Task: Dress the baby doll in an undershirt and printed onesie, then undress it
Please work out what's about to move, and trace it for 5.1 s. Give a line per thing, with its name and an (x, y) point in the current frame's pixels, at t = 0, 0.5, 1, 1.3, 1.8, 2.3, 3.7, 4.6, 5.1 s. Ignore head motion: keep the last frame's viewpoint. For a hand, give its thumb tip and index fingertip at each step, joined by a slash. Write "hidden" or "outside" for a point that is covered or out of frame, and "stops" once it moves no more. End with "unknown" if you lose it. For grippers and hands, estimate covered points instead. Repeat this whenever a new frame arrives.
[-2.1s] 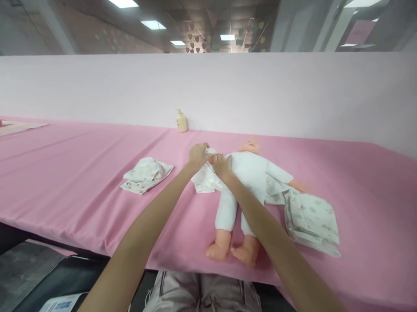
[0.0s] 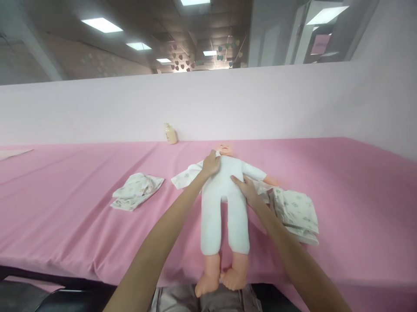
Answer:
baby doll: (225, 191) (224, 192) (223, 193) (222, 192) (221, 195) (222, 195) (221, 190) stops
printed long-sleeved baby shirt: (203, 171) (216, 179) (216, 180) (214, 179) (214, 183) (214, 184) (217, 181) stops
left hand: (217, 156)/(218, 157) (235, 171)/(235, 163) (201, 170)/(203, 172) (202, 164)/(205, 167) (209, 165)/(210, 162) (220, 184)/(223, 176) (221, 172)/(222, 170) (239, 168)/(243, 160) (237, 166)/(236, 155)
right hand: (231, 177)/(231, 175) (231, 178)/(230, 178) (230, 179)/(230, 177) (229, 178)/(229, 176) (227, 180)/(227, 179) (236, 177)/(231, 181) (257, 161)/(252, 159) (266, 151)/(260, 146) (235, 158)/(233, 158)

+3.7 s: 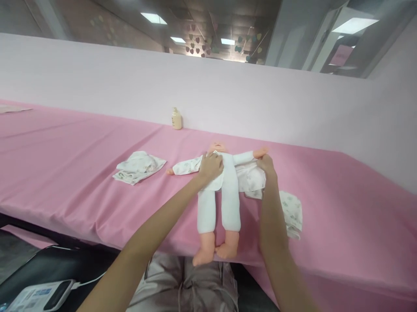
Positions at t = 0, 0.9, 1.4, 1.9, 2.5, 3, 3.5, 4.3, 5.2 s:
baby doll: (220, 180) (215, 183) (216, 181) (216, 181) (216, 182) (215, 182) (216, 182) (216, 183) (212, 177)
printed long-sleeved baby shirt: (218, 172) (218, 171) (217, 169) (216, 169) (216, 169) (214, 169) (211, 169) (205, 171) (212, 166)
left hand: (223, 163)/(225, 162) (240, 163)/(245, 156) (239, 161)/(239, 151) (237, 156)/(235, 146) (238, 159)/(238, 151) (237, 167)/(239, 155) (206, 167)/(203, 162) (211, 175)/(206, 159) (208, 169)/(203, 159)
right hand: (258, 160)/(254, 157) (269, 152)/(264, 146) (239, 153)/(237, 152) unknown

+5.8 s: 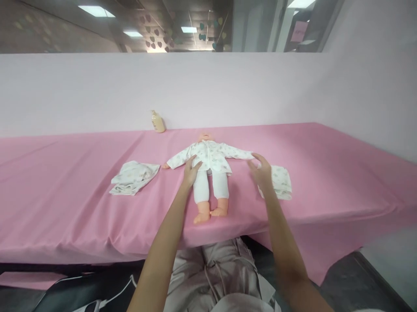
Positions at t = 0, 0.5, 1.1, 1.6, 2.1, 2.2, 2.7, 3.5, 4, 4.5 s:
printed baby pants: (279, 182) (261, 177) (185, 157) (200, 167) (200, 162) (201, 162) (207, 139) (220, 186) (217, 186) (216, 185)
left hand: (201, 162)/(197, 155) (199, 161)/(196, 155) (192, 163)/(183, 154) (191, 164)/(185, 153) (191, 163)/(185, 151) (194, 163)/(184, 150) (183, 141)/(180, 136) (198, 156)/(197, 156) (194, 153)/(194, 158) (194, 157)/(198, 156)
right hand: (249, 161)/(251, 154) (260, 174)/(262, 177) (185, 163)/(188, 165) (193, 163)/(198, 164) (200, 158)/(195, 158) (203, 153)/(196, 154) (236, 113)/(231, 105) (226, 138)/(225, 132) (203, 158)/(205, 158) (201, 162)/(207, 159)

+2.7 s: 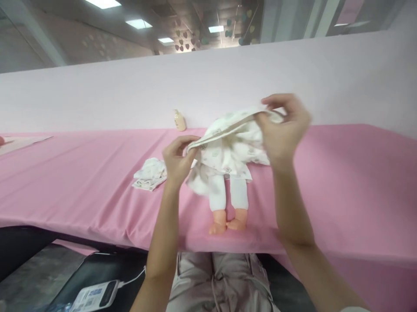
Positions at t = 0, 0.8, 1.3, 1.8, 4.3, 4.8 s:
printed baby pants: (225, 144) (237, 194) (232, 194) (231, 193) (225, 182) (226, 181)
left hand: (199, 143)/(196, 138) (215, 158)/(214, 158) (211, 155)/(211, 160) (210, 159)/(215, 159) (202, 157)/(204, 158) (207, 163)/(209, 159)
right hand: (264, 113)/(258, 103) (247, 140)/(246, 134) (219, 162)/(222, 162) (217, 166)/(224, 163) (205, 169)/(207, 163) (202, 162)/(206, 161)

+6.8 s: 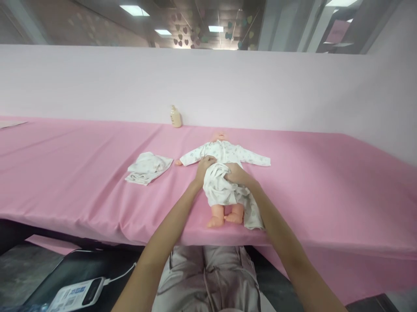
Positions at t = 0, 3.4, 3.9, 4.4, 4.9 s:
right hand: (221, 168)/(221, 171) (213, 173)/(197, 163) (212, 187)/(191, 177) (206, 201)/(195, 197) (219, 167)/(215, 164)

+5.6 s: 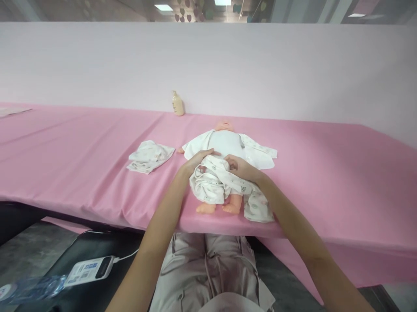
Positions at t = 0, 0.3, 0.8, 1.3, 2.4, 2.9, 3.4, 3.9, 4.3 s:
left hand: (217, 154)/(218, 159) (218, 157)/(218, 159) (219, 165)/(224, 162) (221, 159)/(226, 156) unknown
right hand: (225, 174)/(223, 166) (223, 166)/(222, 165) (227, 160)/(224, 161) (225, 162)/(222, 161) (228, 156)/(225, 163) unknown

